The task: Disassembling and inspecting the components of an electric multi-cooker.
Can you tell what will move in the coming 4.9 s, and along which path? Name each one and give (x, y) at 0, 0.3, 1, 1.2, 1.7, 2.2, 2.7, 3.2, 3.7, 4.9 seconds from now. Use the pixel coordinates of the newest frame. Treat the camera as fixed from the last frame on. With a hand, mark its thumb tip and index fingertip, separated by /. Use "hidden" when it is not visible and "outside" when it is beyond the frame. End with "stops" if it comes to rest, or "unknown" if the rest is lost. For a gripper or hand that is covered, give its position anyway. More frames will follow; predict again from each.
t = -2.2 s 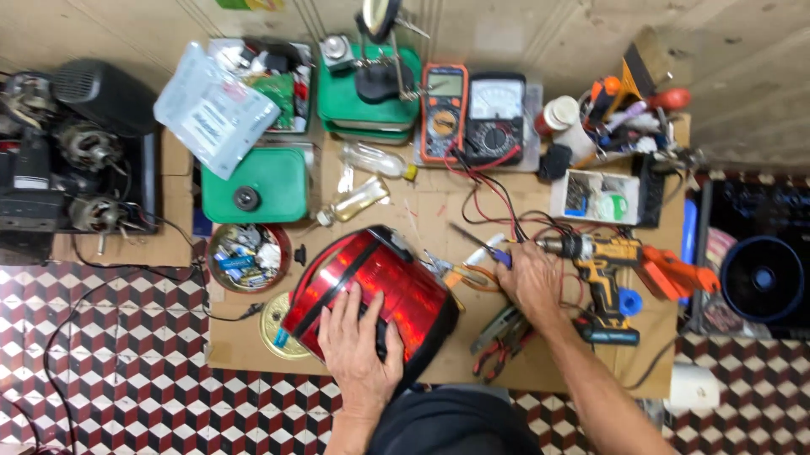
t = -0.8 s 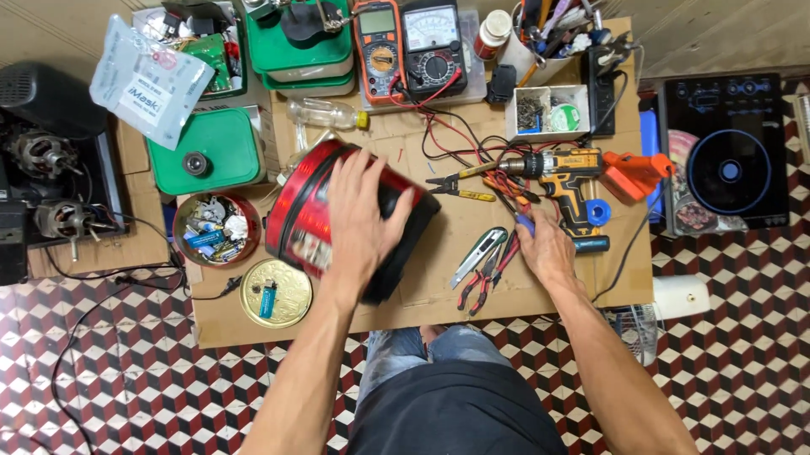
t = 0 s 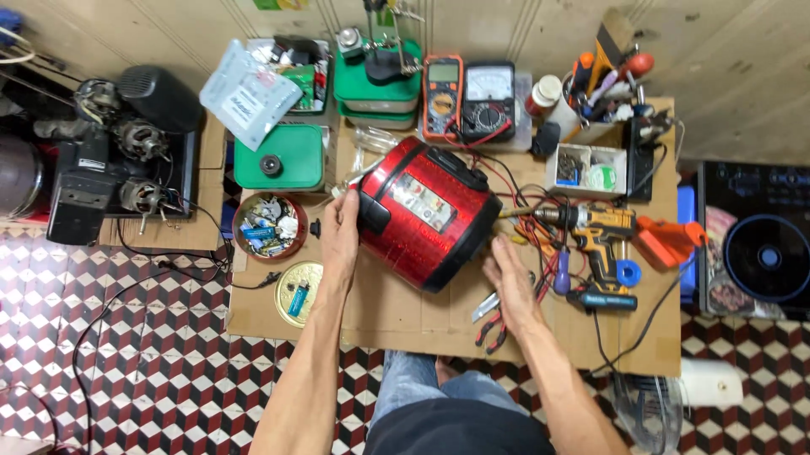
red and black multi-cooker: (425, 214) (419, 224) (406, 230) (404, 231) (402, 236) (435, 253) (441, 257) (442, 245) (419, 271) (396, 285)
left hand: (352, 196)/(351, 196) (347, 187)/(360, 208) (344, 208)/(359, 216) (345, 215)/(358, 216) (343, 221)/(356, 218) (390, 260)/(380, 236) (422, 295)/(408, 266) (420, 295)/(399, 268) (415, 298)/(397, 268) (384, 365)/(357, 319)
right hand: (496, 244)/(502, 233) (504, 237)/(498, 232) (474, 207)/(476, 192) (462, 210)/(462, 198) (451, 214)/(453, 198) (529, 248)/(506, 259) (496, 268)/(483, 263) (495, 278)/(487, 271) (512, 266)/(488, 273) (426, 305)/(430, 288)

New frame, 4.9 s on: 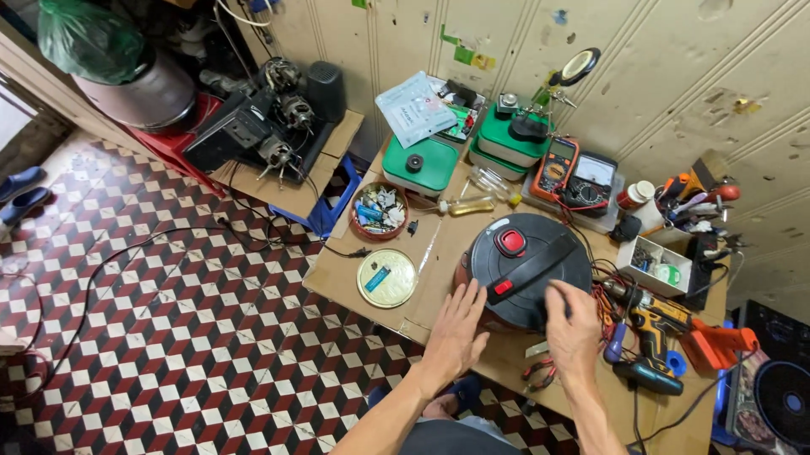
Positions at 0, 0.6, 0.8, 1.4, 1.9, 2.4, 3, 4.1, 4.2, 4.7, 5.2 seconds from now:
red and black multi-cooker: (525, 272) (535, 270) (539, 267) (529, 259) (527, 249) (534, 249) (534, 251) (523, 239) (522, 241) (520, 248) (554, 298)
left hand: (485, 340)/(484, 288) (510, 329)/(472, 295) (499, 304)/(462, 274) (459, 263)/(454, 255) (476, 265)/(453, 253) (484, 258)/(462, 235) (478, 244)/(475, 228) (478, 242)/(462, 229) (476, 248)/(456, 239) (444, 275)/(449, 295) (483, 263)/(485, 278)
right hand: (552, 292)/(552, 284) (502, 297)/(523, 277) (500, 277)/(523, 267) (493, 239)/(505, 250) (727, 211)/(663, 192) (706, 251)/(671, 233) (703, 246)/(674, 250) (505, 212)/(512, 236) (506, 212)/(514, 234) (514, 220)/(522, 245) (609, 300)/(603, 322)

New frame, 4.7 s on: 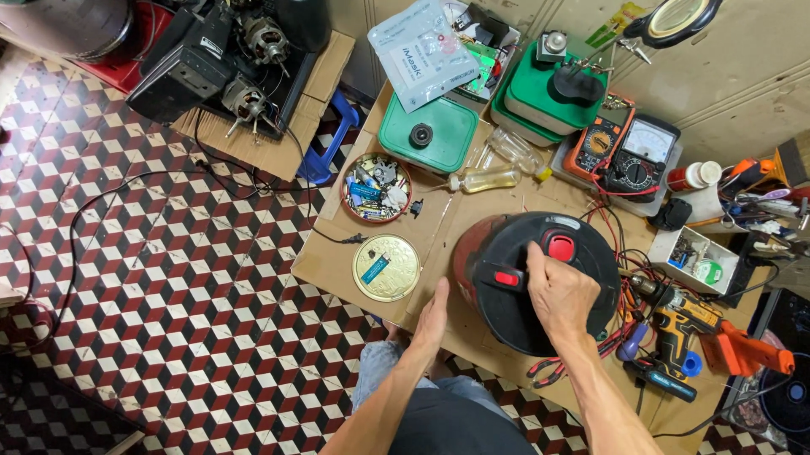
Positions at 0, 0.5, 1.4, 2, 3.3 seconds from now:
red and black multi-cooker: (537, 283) (566, 330) (586, 356) (587, 356) (560, 329)
left hand: (441, 280)/(445, 288) (487, 273)/(488, 277) (526, 303)/(524, 297) (526, 279)/(526, 286) (494, 277)/(477, 269)
right hand: (533, 248)/(539, 275) (633, 353)/(618, 369) (640, 390)/(650, 372) (639, 383)/(650, 365) (627, 368)/(634, 355)

